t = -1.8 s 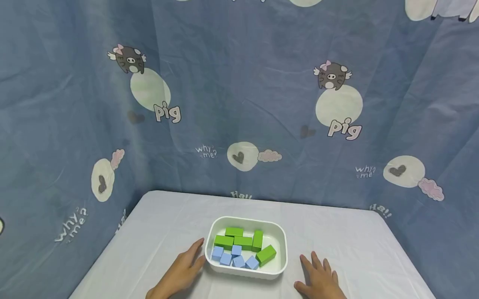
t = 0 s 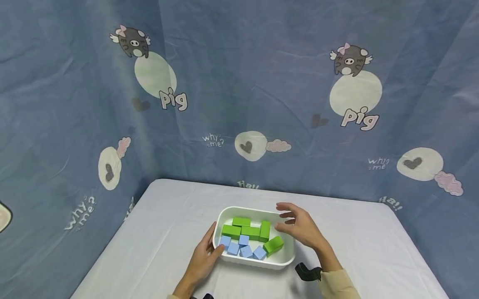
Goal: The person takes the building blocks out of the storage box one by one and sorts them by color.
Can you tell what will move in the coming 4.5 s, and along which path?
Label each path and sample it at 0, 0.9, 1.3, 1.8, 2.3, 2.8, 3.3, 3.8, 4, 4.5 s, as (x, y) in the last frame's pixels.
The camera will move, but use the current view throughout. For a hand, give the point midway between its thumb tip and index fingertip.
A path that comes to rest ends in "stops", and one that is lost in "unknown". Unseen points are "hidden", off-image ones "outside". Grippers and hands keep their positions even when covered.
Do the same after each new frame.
green rectangular block: (274, 245) (274, 245) (274, 245) (271, 246) (272, 246) (270, 245) (274, 225) (300, 212) (307, 214) (311, 227)
right hand: (268, 215) (259, 232) (260, 234) (268, 244) (271, 243) (267, 243) (267, 225) (289, 210) (297, 213) (302, 225)

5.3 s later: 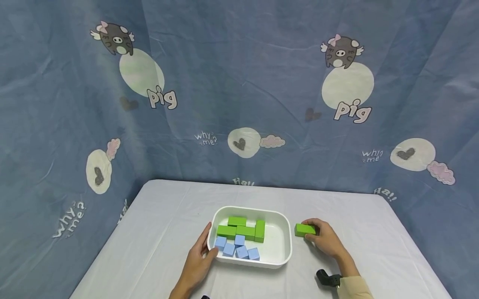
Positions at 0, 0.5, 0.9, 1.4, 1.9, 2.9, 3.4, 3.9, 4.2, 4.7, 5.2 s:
right hand: (297, 228) (295, 220) (290, 212) (276, 202) (263, 199) (241, 208) (238, 216) (238, 228) (240, 232) (241, 234) (241, 229)

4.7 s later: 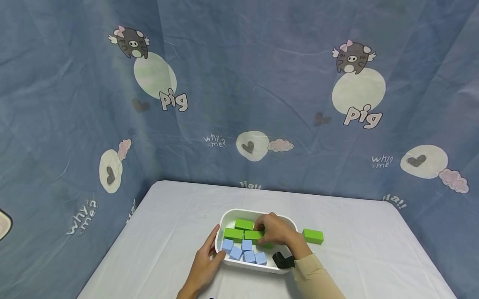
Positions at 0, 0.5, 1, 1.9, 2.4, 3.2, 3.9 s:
green rectangular block: (254, 237) (254, 233) (263, 220) (300, 216) (323, 222) (342, 235) (341, 238)
right hand: (249, 237) (249, 231) (258, 220) (294, 215) (317, 221) (336, 234) (334, 236)

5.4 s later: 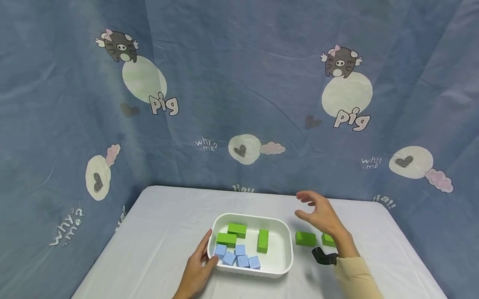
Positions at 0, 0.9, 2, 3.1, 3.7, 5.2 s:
green rectangular block: (263, 241) (263, 241) (263, 241) (261, 241) (261, 238) (289, 217)
right hand: (288, 203) (261, 205) (247, 218) (251, 231) (257, 237) (280, 218)

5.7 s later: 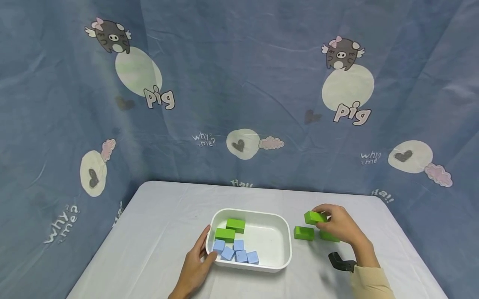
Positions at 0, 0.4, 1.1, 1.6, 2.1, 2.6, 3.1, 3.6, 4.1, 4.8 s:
green rectangular block: (315, 218) (334, 222) (356, 232) (360, 234) (357, 236) stops
right hand: (306, 218) (324, 222) (346, 231) (350, 233) (348, 235) (343, 223) (310, 210) (276, 203) (257, 200) (243, 207)

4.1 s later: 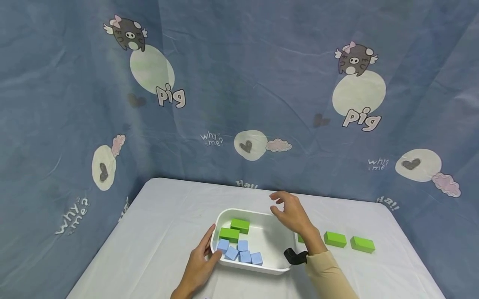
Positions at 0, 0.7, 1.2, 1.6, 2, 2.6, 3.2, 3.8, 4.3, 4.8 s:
green rectangular block: (239, 226) (239, 226) (239, 226) (239, 226) (240, 226) (240, 227) (244, 228) (260, 217) (277, 214) (298, 212)
right hand: (263, 201) (249, 207) (242, 213) (236, 219) (234, 226) (236, 229) (241, 228) (258, 215) (275, 213) (295, 213)

